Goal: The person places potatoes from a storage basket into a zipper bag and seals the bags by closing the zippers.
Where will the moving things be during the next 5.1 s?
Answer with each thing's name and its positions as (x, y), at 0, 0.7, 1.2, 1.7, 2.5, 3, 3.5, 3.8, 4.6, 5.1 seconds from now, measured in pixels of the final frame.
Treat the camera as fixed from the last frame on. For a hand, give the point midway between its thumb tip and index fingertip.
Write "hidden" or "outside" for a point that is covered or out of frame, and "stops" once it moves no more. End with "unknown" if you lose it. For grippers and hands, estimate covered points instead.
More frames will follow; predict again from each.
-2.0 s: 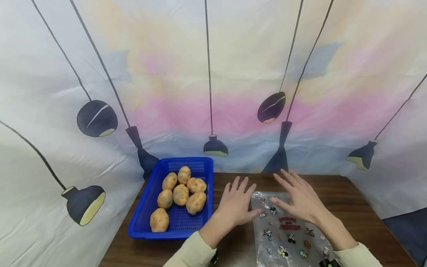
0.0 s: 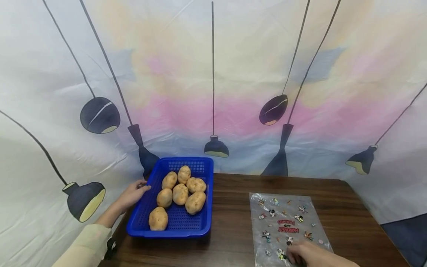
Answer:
clear printed zipper bag: (288, 231) (288, 231) (282, 222) (270, 210) (247, 201) (238, 198) stops
left hand: (143, 185) (144, 187) (145, 188) (145, 188) (145, 188) (146, 188) (145, 187) (144, 181) (198, 183) (204, 188)
right hand: outside outside (278, 256) (256, 224) (223, 195) (214, 187) (209, 185) stops

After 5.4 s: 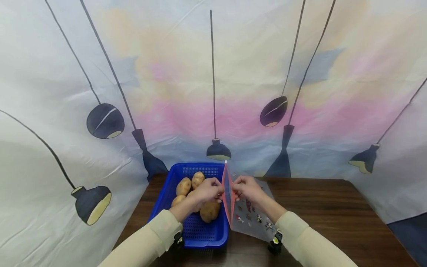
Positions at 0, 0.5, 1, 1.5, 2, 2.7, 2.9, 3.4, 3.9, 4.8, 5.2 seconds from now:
left hand: (218, 190) (215, 187) (209, 189) (207, 190) (210, 189) (208, 189) (209, 191) (211, 191) (212, 187) (209, 188) (208, 189)
right hand: (227, 188) (242, 182) (252, 176) (254, 179) (246, 176) (243, 175) (240, 174) (241, 173) (237, 175) (236, 182) (238, 181)

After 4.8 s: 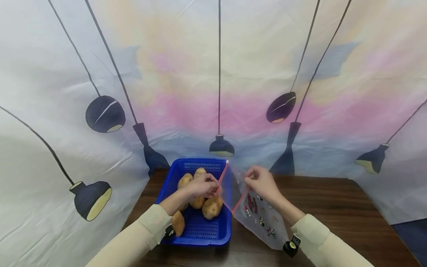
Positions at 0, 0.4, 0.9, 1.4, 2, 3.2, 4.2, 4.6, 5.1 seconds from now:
large oblong potato: (212, 207) (212, 207) (212, 207) (212, 208) (213, 208) (212, 180) (238, 184) (240, 193) (241, 193)
left hand: (212, 186) (211, 187) (211, 195) (211, 201) (212, 205) (209, 177) (235, 177) (229, 167) (218, 163)
right hand: (241, 180) (242, 180) (244, 180) (243, 179) (243, 179) (245, 179) (246, 177) (245, 175) (248, 172)

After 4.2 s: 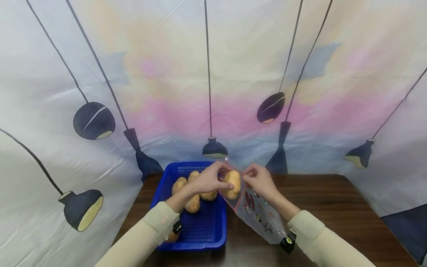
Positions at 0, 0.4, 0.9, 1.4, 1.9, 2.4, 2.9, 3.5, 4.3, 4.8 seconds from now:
large oblong potato: (232, 185) (234, 194) (235, 194) (242, 199) stops
spotted oval potato: (209, 194) (209, 194) (209, 194) (209, 194) (209, 194) (209, 192) (209, 192) (206, 178) (231, 183) (235, 186)
left hand: (228, 178) (222, 169) (211, 165) (207, 174) (206, 185) (205, 191) (205, 191) (201, 177) (227, 182) (230, 186)

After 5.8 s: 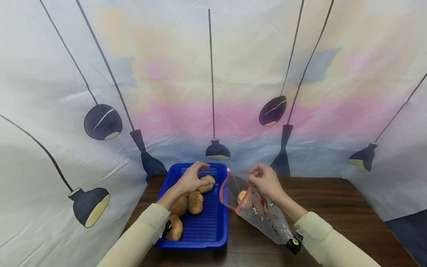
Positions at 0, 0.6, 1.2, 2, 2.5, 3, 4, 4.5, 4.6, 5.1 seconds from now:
oval yellow potato: (206, 184) (206, 185) (207, 183) (212, 173) (219, 173) (232, 185) (236, 188) stops
left hand: (206, 174) (206, 175) (203, 181) (206, 171) (215, 171) (228, 183) (217, 178) (198, 179) (195, 178) (184, 178)

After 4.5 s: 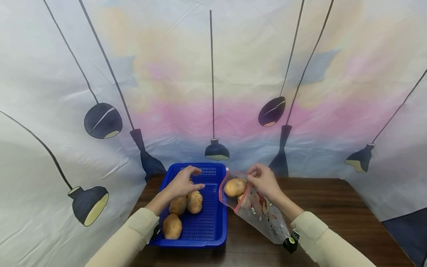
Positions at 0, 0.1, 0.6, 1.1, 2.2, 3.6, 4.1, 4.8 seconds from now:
clear printed zipper bag: (256, 207) (256, 207) (255, 207) (256, 208) (256, 208) (256, 207) (257, 205) (254, 191)
oval tan potato: (186, 188) (186, 188) (186, 188) (186, 187) (220, 179) (235, 189) (237, 190) (251, 185)
left hand: (198, 179) (194, 178) (183, 178) (182, 184) (217, 177) (214, 190) (216, 191) (231, 162)
right hand: (244, 177) (244, 177) (244, 177) (244, 178) (244, 178) (244, 176) (249, 176) (270, 163)

